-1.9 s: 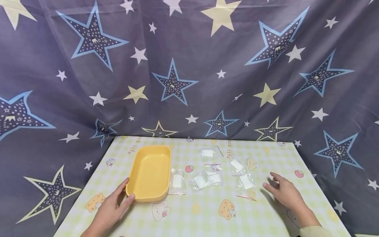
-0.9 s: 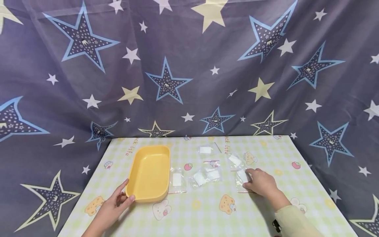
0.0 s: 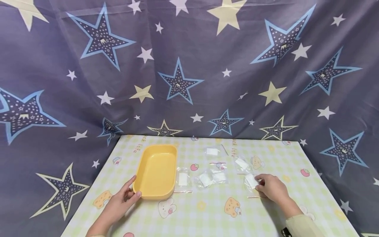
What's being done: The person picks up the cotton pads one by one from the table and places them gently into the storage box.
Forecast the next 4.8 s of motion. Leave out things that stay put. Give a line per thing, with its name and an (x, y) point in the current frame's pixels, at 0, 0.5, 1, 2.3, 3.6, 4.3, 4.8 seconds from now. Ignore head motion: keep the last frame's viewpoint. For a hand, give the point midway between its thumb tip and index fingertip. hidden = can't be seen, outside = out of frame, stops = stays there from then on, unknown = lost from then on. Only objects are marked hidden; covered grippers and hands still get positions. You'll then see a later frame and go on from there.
cotton pad in clear bag: (252, 182) (262, 176) (252, 165) (199, 161) (166, 164) stops
right hand: (250, 182) (261, 177) (251, 166) (193, 160) (177, 167) (234, 164) (253, 154)

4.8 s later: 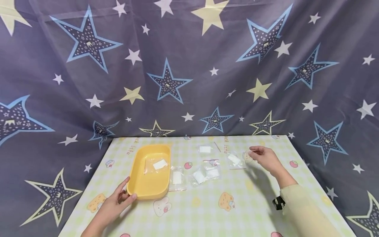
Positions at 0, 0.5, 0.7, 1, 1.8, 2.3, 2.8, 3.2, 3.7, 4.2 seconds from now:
cotton pad in clear bag: (235, 159) (235, 159) (235, 159) (234, 159) (233, 160) (233, 160) (232, 160) (235, 157) (232, 148) (217, 147)
right hand: (243, 149) (242, 148) (237, 151) (233, 157) (229, 161) (229, 162) (229, 162) (233, 157) (231, 149) (217, 147)

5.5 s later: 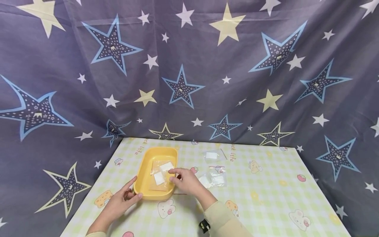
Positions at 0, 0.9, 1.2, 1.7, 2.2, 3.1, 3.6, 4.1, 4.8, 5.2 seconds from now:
cotton pad in clear bag: (218, 179) (218, 179) (218, 179) (219, 178) (229, 176) (228, 175) (229, 176) (213, 170) (170, 172) (157, 183)
right hand: (165, 174) (214, 169) (223, 170) (219, 178) (227, 177) (227, 178) (228, 176) (211, 169) (171, 171) (170, 179)

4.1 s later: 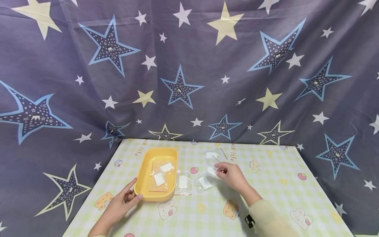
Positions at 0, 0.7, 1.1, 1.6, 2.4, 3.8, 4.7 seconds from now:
cotton pad in clear bag: (213, 170) (170, 173) (157, 184) stops
right hand: (211, 169) (171, 172) (170, 179) (199, 180) (200, 184) stops

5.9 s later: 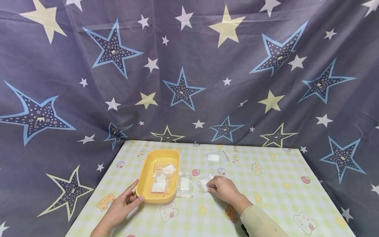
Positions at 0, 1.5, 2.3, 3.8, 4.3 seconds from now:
cotton pad in clear bag: (205, 184) (181, 172) (160, 187) stops
cotton pad in clear bag: (184, 184) (184, 184) (182, 187) (195, 182) (228, 180)
right hand: (203, 186) (181, 173) (177, 187) (193, 185) (227, 179)

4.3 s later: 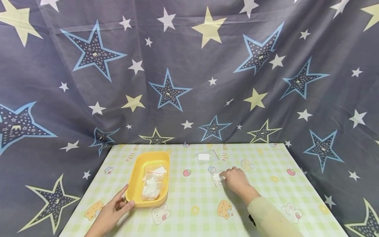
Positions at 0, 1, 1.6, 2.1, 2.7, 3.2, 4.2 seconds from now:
cotton pad in clear bag: (218, 178) (212, 174) (198, 170) (189, 174) (172, 172) (157, 175) (160, 175)
right hand: (217, 177) (209, 174) (192, 170) (183, 171) (166, 170) (157, 174) (204, 161)

